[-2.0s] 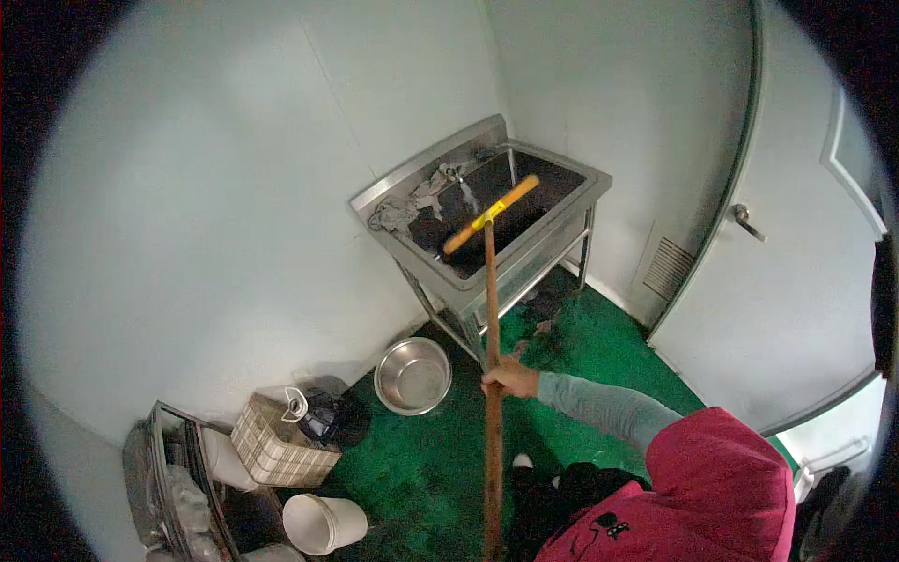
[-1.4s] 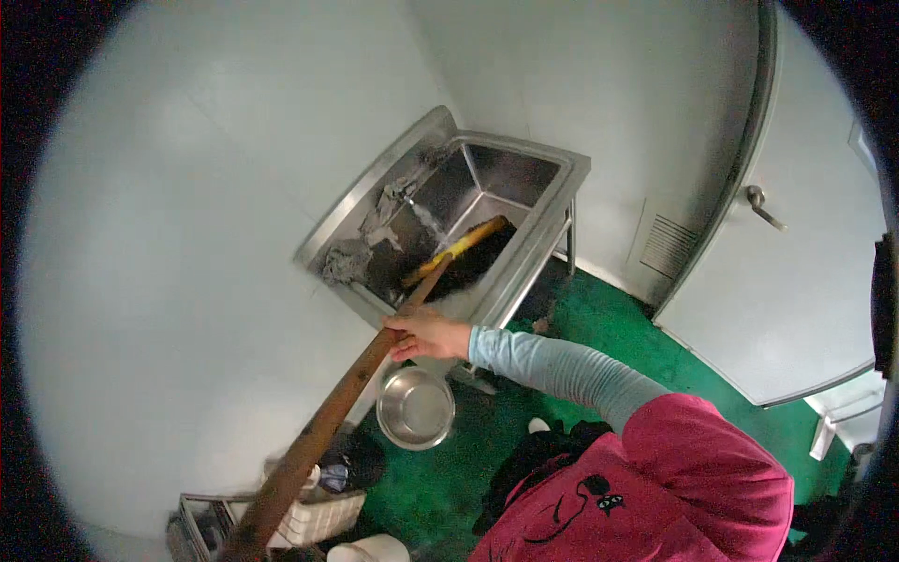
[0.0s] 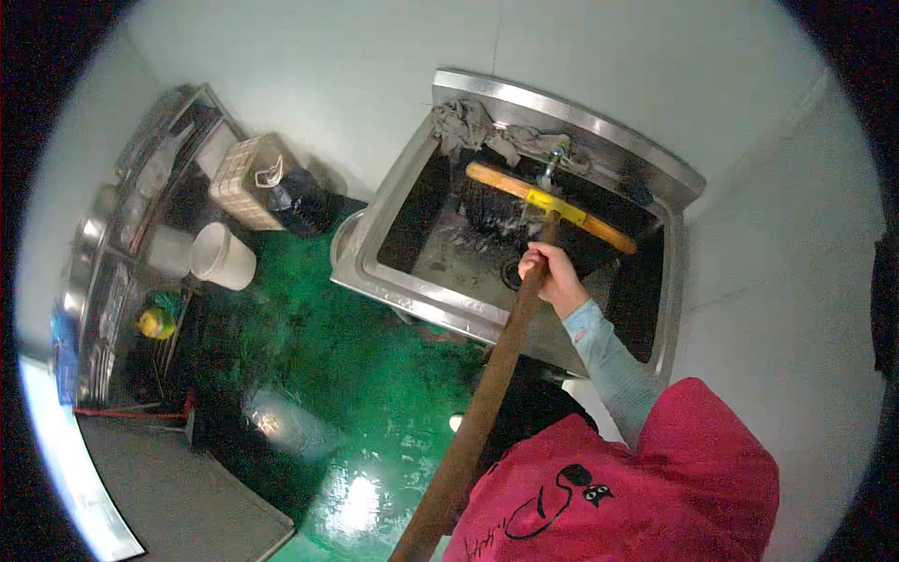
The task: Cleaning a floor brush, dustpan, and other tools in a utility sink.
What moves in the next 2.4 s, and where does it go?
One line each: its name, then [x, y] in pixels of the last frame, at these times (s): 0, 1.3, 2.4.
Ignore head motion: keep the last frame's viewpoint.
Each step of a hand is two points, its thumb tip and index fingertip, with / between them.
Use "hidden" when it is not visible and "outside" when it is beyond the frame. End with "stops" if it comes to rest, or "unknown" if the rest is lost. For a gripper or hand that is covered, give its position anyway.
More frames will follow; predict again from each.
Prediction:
wooden-handled mop with black strings: [517, 323] [550, 313] [518, 332]
right hand: [533, 240]/[540, 249] [526, 243]/[533, 252] [510, 265]/[516, 271]

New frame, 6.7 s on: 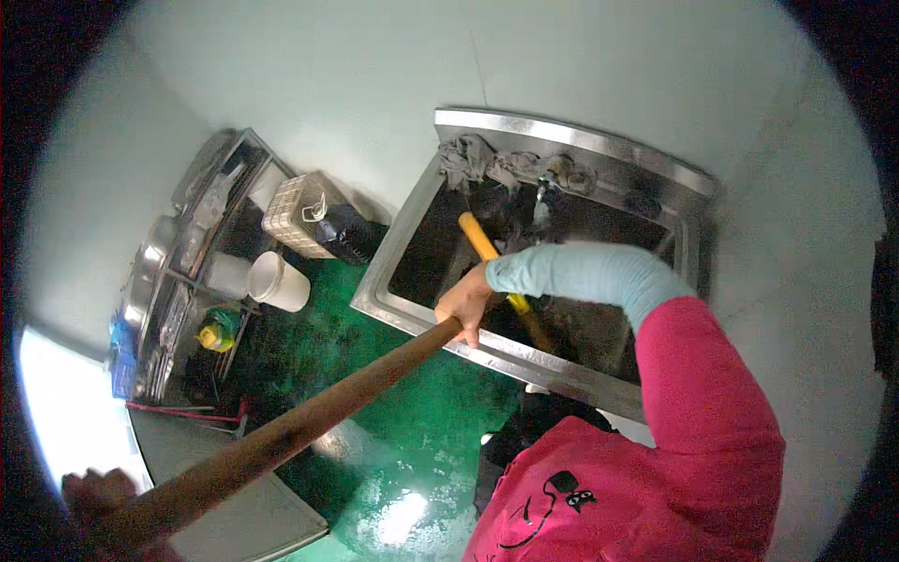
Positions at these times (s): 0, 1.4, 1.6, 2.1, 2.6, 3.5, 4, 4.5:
wooden-handled mop with black strings: [428, 343] [443, 441] [447, 417] [488, 337] [478, 376] [472, 405] [492, 338] [476, 345]
left hand: [83, 498]/[74, 464] outside [329, 552]/[335, 547] [309, 547]/[327, 544] outside [289, 545]/[284, 552] [320, 516]/[278, 510] [166, 552]/outside
right hand: [477, 345]/[468, 336] [488, 362]/[489, 358] [492, 352]/[496, 348] [462, 387]/[468, 377] [495, 335]/[481, 345] [488, 367]/[490, 372] [526, 296]/[515, 310] [508, 308]/[518, 317]

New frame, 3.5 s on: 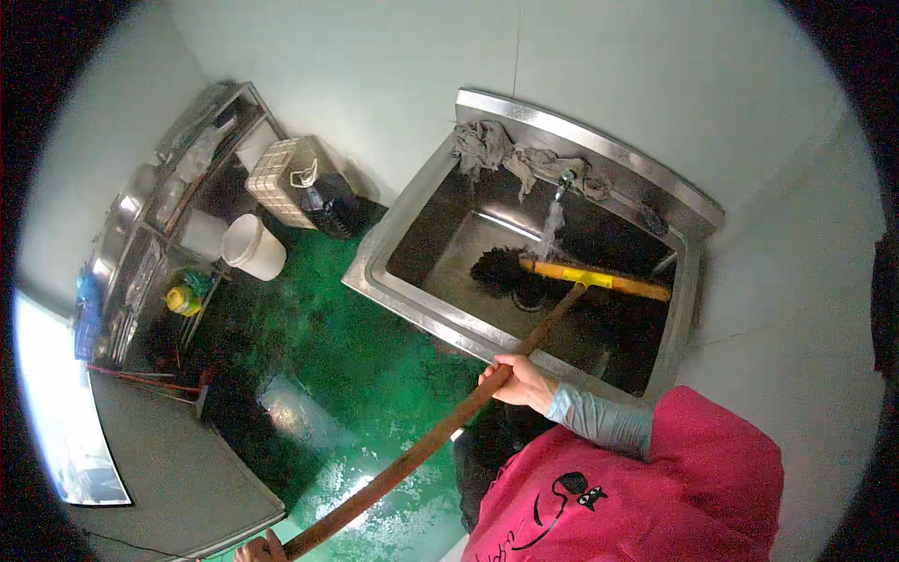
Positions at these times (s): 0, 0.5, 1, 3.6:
wooden-handled mop with black strings: [483, 393] [524, 323] [509, 329] [503, 326]
left hand: [263, 535]/[256, 542] [328, 522]/[273, 514] [128, 548]/outside unknown
right hand: [496, 354]/[497, 359] [543, 286]/[531, 299] [523, 296]/[532, 306] [510, 294]/[517, 301]

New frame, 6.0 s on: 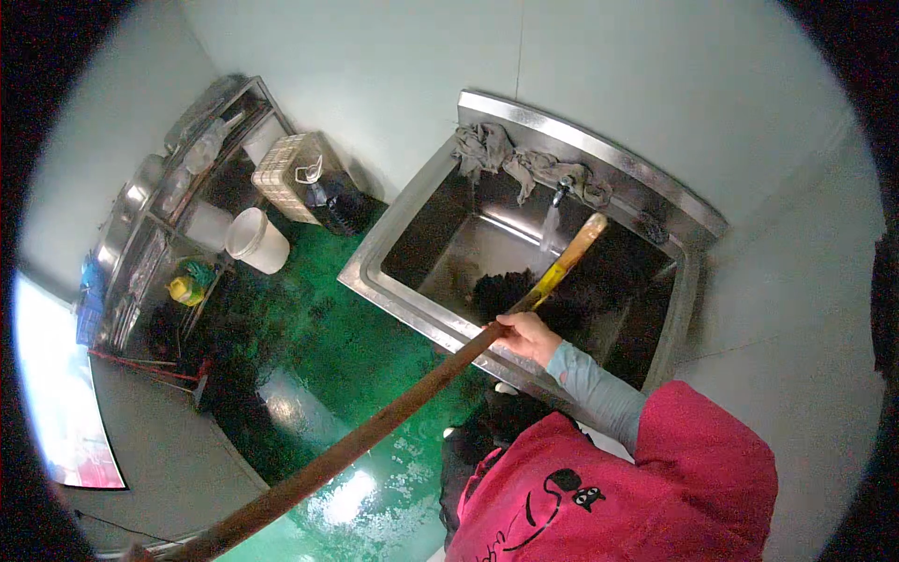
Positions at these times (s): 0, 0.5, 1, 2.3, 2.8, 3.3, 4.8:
wooden-handled mop with black strings: [468, 354] [465, 303] [475, 297] [462, 361] [469, 350] [475, 342] [363, 537]
chrome faucet with lever handle: [563, 188] [563, 188] [563, 188] [563, 188] [563, 188] [563, 188] [575, 205]
right hand: [502, 314]/[497, 316] [513, 274]/[507, 274] [487, 272]/[491, 275] [493, 281]/[501, 288] [505, 293]/[503, 300] [491, 300]/[499, 308] [571, 185]/[570, 186]

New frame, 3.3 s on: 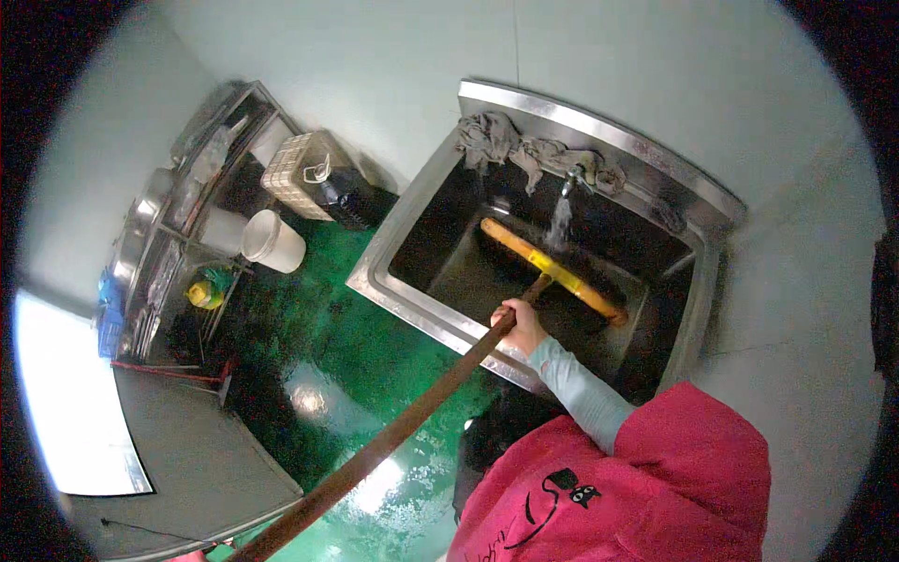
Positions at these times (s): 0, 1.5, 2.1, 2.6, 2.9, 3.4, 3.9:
wooden-handled mop with black strings: [480, 350] [354, 547] [416, 529] [457, 376] [485, 385] [498, 352] [521, 320]
chrome faucet with lever handle: [575, 176] [592, 197] [593, 163] stops
left hand: [208, 558]/outside outside outside outside outside [428, 496]/[399, 468] [506, 351]/[493, 329]
right hand: [503, 300]/[511, 308] [587, 178]/[586, 179] [490, 357]/[475, 373] [437, 385]/[451, 392] [417, 451]/[417, 458] [424, 431]/[423, 443] [447, 433]/[450, 435]

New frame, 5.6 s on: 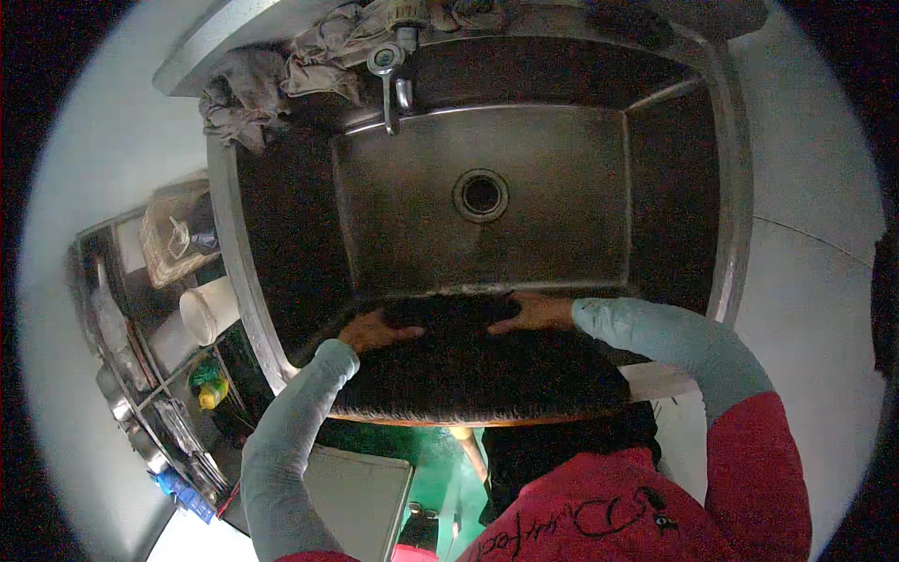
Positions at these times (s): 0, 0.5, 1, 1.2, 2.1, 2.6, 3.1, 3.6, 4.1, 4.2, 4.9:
wooden-handled mop with black strings: [464, 379] [457, 379] [444, 372] [449, 377] [462, 391] [459, 379] [463, 381] [469, 373] [466, 386] [465, 387] [468, 375]
left hand: [413, 334]/[393, 309] [412, 333]/[408, 321] [397, 341]/[393, 327] [388, 346]/[376, 337] [436, 341]/[430, 327] [433, 340]/[417, 295] [439, 340]/[443, 323] [411, 331]/[397, 294] [414, 357]/[386, 323] [416, 349]/[391, 328] [410, 341]/[391, 317]
right hand: [491, 333]/[503, 295] [487, 332]/[491, 310] [485, 318]/[492, 297] [490, 283]/[500, 275] [439, 341]/[430, 325] [427, 312]/[411, 295] [443, 343]/[440, 326] [501, 297]/[493, 270] [481, 349]/[497, 309] [479, 350]/[496, 314] [501, 314]/[508, 290]

